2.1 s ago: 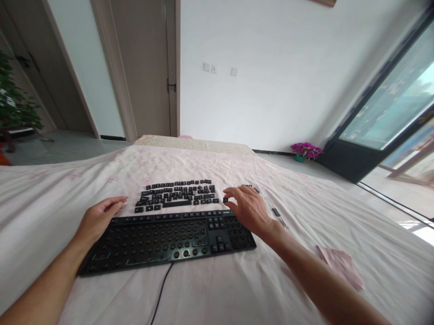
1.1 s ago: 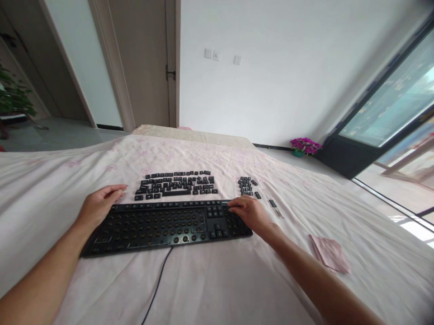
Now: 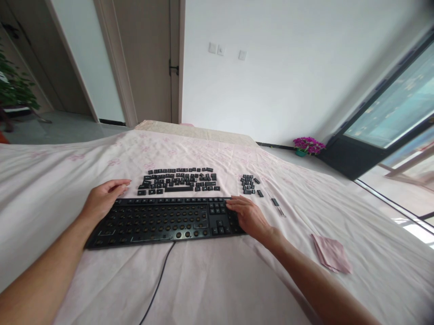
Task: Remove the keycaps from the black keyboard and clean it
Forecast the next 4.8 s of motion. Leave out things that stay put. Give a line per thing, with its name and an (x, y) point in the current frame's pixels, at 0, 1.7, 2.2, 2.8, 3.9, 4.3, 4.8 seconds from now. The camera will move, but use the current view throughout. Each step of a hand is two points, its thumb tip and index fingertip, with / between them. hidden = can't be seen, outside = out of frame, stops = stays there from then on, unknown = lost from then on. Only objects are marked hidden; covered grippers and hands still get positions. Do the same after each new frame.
small black keycap: hidden (245, 175) (241, 171) (223, 181) (235, 203) (233, 205) (231, 206)
right hand: (240, 212)/(225, 207) (246, 175)/(245, 174) (242, 173)/(239, 171) (225, 183)/(224, 178) (238, 204)/(235, 201) (236, 205)/(231, 205) (235, 206)/(229, 208)

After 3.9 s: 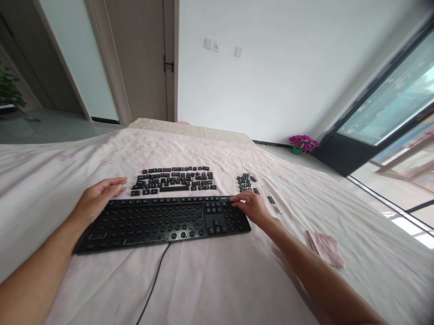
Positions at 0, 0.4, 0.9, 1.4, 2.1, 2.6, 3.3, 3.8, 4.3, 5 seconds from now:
small black keycap: hidden hidden hidden hidden (246, 175) (245, 175) (239, 166) (223, 170) (222, 178) (236, 201)
right hand: (235, 203)/(231, 200) (232, 204)/(228, 203) (231, 204)/(225, 207) (241, 211)/(224, 208) (253, 174)/(248, 174) (247, 174)/(245, 173) (239, 167)/(237, 166) (223, 173)/(223, 169) (222, 179)/(220, 176) (239, 201)/(236, 201)

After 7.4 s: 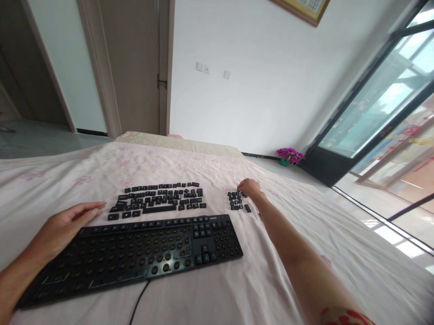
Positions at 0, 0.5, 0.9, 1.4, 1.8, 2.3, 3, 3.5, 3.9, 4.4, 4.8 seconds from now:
small black keycap: (239, 190) (238, 189) (238, 184) (214, 204) (213, 194) (214, 203) (232, 219) (228, 222) (227, 223) hidden hidden
right hand: (241, 190)/(239, 188) (241, 190)/(237, 189) (240, 185)/(238, 183) (216, 204)/(212, 204) (213, 197)/(211, 193) (217, 206)/(215, 199) (234, 221)/(231, 217) (230, 224)/(226, 224) (230, 223)/(228, 226) (238, 232)/(225, 226) (240, 229)/(228, 219)

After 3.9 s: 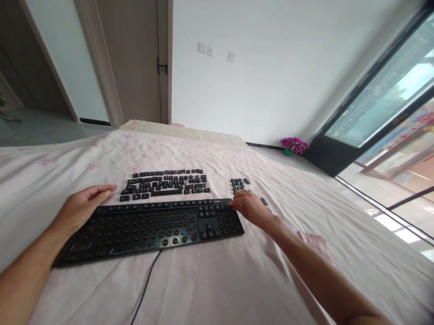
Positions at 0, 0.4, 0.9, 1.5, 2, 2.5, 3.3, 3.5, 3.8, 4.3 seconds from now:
small black keycap: hidden hidden hidden (233, 181) (233, 181) (233, 181) (232, 180) (230, 179) (229, 178) (219, 177)
left hand: (112, 193)/(114, 187) (112, 192)/(114, 187) (110, 191)/(113, 186) (100, 185)/(110, 184) (100, 184)/(109, 176) (103, 182)/(107, 173) (108, 186)/(108, 176) (108, 186)/(110, 177) (109, 187)/(112, 179) (110, 187)/(114, 181)
right hand: (233, 205)/(231, 209) (241, 213)/(228, 208) (242, 211)/(231, 203) (240, 209)/(232, 199) (241, 212)/(232, 202) (247, 198)/(240, 193) (233, 179)/(232, 177) (233, 179)/(230, 177) (232, 178)/(229, 177) (221, 177)/(220, 174)

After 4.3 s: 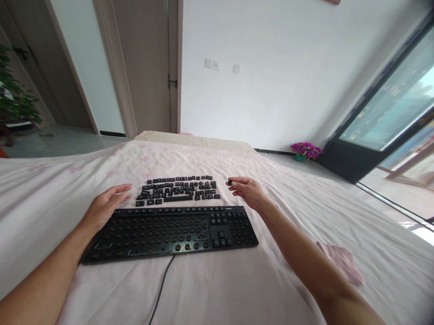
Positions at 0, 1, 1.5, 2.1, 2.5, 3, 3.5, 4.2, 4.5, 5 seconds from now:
small black keycap: (229, 182) (236, 218) (229, 220) (227, 222) (227, 221) (229, 221) hidden hidden hidden hidden
left hand: (127, 193)/(130, 187) (128, 194)/(131, 188) (129, 194)/(131, 188) (128, 194)/(131, 189) (129, 194)/(132, 189) (130, 195)/(132, 189) (131, 195)/(132, 190) (118, 190)/(121, 179) (117, 190)/(120, 177) (115, 184)/(120, 175)
right hand: (232, 183)/(230, 180) (239, 220)/(235, 217) (234, 223)/(228, 224) (232, 223)/(226, 226) (234, 221)/(226, 224) (234, 221)/(230, 225) (241, 228)/(227, 225) (244, 214)/(242, 203) (239, 213)/(239, 201) (239, 211)/(238, 199)

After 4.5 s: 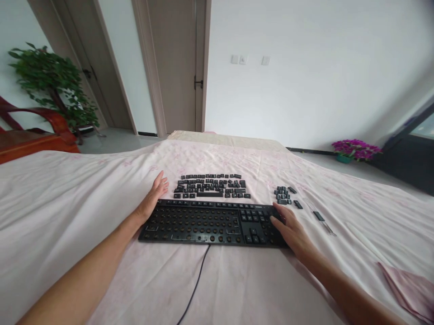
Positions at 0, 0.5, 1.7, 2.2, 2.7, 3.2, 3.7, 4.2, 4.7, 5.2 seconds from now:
small black keycap: hidden hidden (277, 187) (269, 179) (264, 190) (267, 197) (268, 217) stops
left hand: (161, 183)/(161, 173) (160, 178)/(161, 171) (161, 179)/(163, 176) (161, 180)/(165, 179) stops
right hand: (273, 216)/(272, 203) (274, 214)/(272, 201) (280, 187)/(277, 185) (270, 180)/(268, 179) (266, 190)/(263, 187) (269, 200)/(268, 197) (272, 218)/(267, 217) (270, 219)/(264, 221) stops

